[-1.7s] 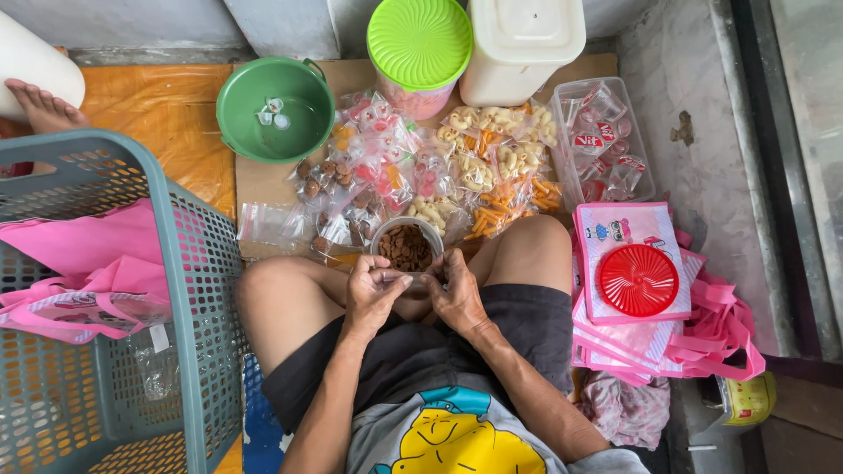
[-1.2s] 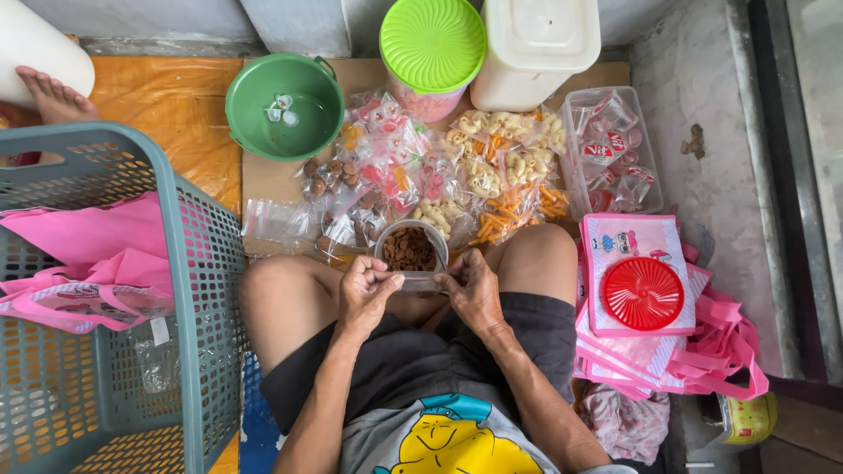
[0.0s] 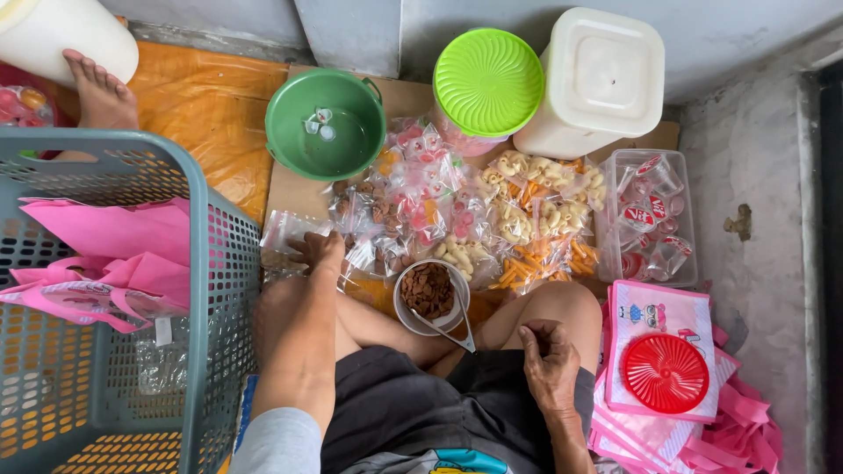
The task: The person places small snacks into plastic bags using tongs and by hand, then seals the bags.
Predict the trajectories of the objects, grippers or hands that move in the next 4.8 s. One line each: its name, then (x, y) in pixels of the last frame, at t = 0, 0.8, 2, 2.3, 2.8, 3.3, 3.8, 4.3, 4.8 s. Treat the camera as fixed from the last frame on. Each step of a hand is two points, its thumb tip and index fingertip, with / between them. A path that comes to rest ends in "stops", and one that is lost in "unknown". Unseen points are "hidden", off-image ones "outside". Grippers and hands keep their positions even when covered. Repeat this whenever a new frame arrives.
small clear zip bag: (298, 245) (346, 250) (417, 353) (409, 348) (434, 335) (437, 336) (434, 333) (435, 338) (426, 336)
left hand: (334, 232)/(314, 239) (352, 261)/(334, 245) (400, 340)/(399, 329) (384, 335)/(385, 324) (430, 360)/(410, 336) (428, 365)/(425, 343) (422, 354)/(421, 337) stops
right hand: (525, 330)/(529, 329) (487, 312)/(481, 311) (446, 330)/(441, 331) (431, 358)/(428, 344) (421, 359)/(429, 360) (416, 357)/(425, 361) (423, 360)/(424, 363) (422, 362)/(425, 364) (427, 355)/(425, 358)

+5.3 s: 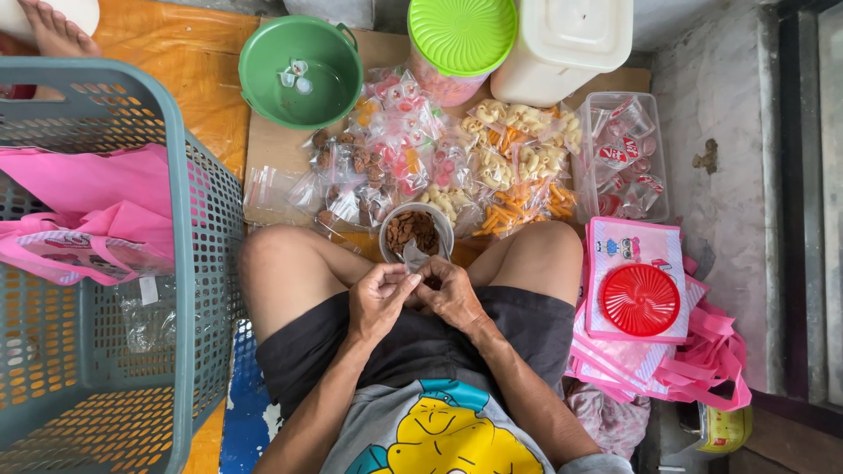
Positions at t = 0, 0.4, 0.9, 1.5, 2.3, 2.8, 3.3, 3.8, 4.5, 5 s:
small clear zip bag: (414, 259) (411, 260) (410, 259) (411, 259) (403, 262) (399, 269) (390, 269) (376, 271) (354, 254) (369, 258)
metal tongs: hidden hidden hidden (443, 255) (443, 255) (443, 255) (443, 255) (443, 255) (432, 257) (442, 238)
left hand: (412, 278)/(405, 267) (405, 275)/(404, 265) (403, 281)/(402, 267) (401, 284)/(397, 276) (399, 279)/(395, 272) (393, 258)/(404, 250) (375, 247)/(378, 243) (384, 241)/(377, 250) (355, 227)/(363, 234) (374, 231)/(378, 239)
right hand: (413, 284)/(416, 284) (409, 284)/(411, 287) (412, 280)/(415, 283) (411, 287)/(414, 280) (410, 280)/(403, 275) (409, 268)/(408, 260) (394, 277)/(407, 271) (404, 270)/(402, 269) (423, 290)/(438, 262) (462, 259)/(470, 240)

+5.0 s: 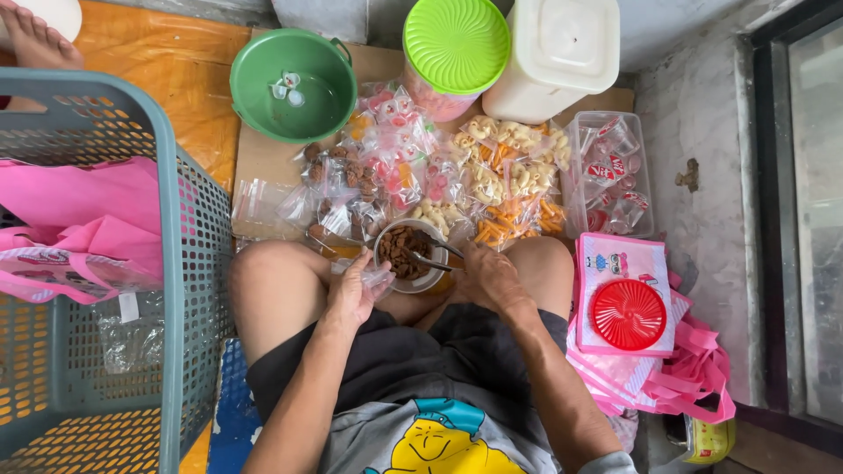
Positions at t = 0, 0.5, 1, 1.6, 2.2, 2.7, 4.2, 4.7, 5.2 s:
small clear zip bag: (362, 274) (369, 282) (376, 281) (376, 284) (361, 278) (377, 288) (393, 302) (388, 298) (347, 271)
metal tongs: (436, 254) (423, 238) (449, 223) (441, 220) (446, 268) (436, 237) (405, 252) (426, 263) (419, 259)
left hand: (368, 247)/(371, 255) (377, 255)/(378, 264) (389, 256)/(384, 259) (381, 258)/(375, 264) (366, 253)/(363, 258) (381, 262)/(377, 267) (398, 275)/(389, 284) (391, 272)/(382, 280) (333, 243)/(347, 246)
right hand: (456, 275)/(463, 257) (427, 271)/(443, 259) (441, 259)/(462, 253) (434, 248)/(447, 244) (460, 291)/(467, 264) (441, 280)/(459, 259) (419, 264)/(438, 260) (446, 285)/(446, 259) (447, 278)/(435, 263)

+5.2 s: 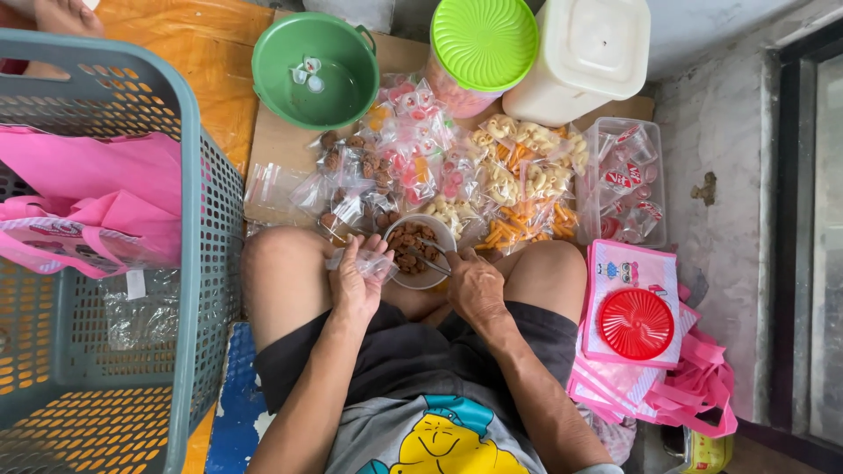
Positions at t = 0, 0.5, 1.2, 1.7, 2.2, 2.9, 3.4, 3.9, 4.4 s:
small clear zip bag: (361, 263) (365, 261) (362, 256) (364, 253) (361, 250) (358, 249) (358, 248) (368, 248) (358, 243)
metal tongs: (432, 255) (424, 250) (446, 256) (435, 289) (440, 289) (418, 260) (449, 281) (422, 276) (441, 272)
left hand: (349, 234)/(363, 238) (351, 232)/(364, 236) (349, 232)/(363, 233) (345, 232)/(360, 229) (362, 230)/(367, 228) (355, 226)/(364, 225) (351, 225)/(365, 225) (374, 227)/(384, 224) (349, 219)/(372, 221)
right hand: (460, 277)/(448, 261) (450, 262)/(443, 259) (461, 276)/(463, 257) (455, 322)/(459, 298) (455, 321)/(464, 286) (423, 274)/(433, 262) (474, 306)/(478, 287) (443, 306)/(446, 285) (459, 288)/(460, 272)

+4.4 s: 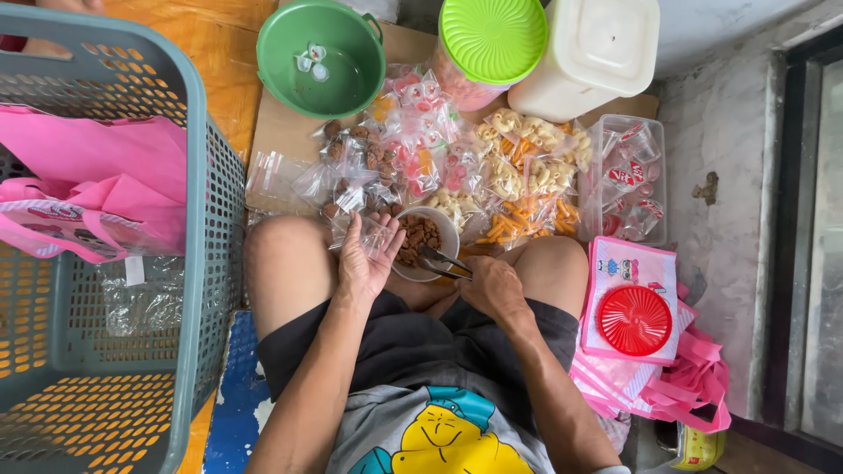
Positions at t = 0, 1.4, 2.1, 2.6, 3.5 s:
left hand: (354, 208)/(377, 212) (371, 210)/(395, 215) (351, 209)/(377, 212) stops
right hand: (462, 281)/(463, 264) (455, 288)/(454, 261) (465, 270)/(457, 260) (464, 280)/(465, 259) (448, 299)/(452, 270)

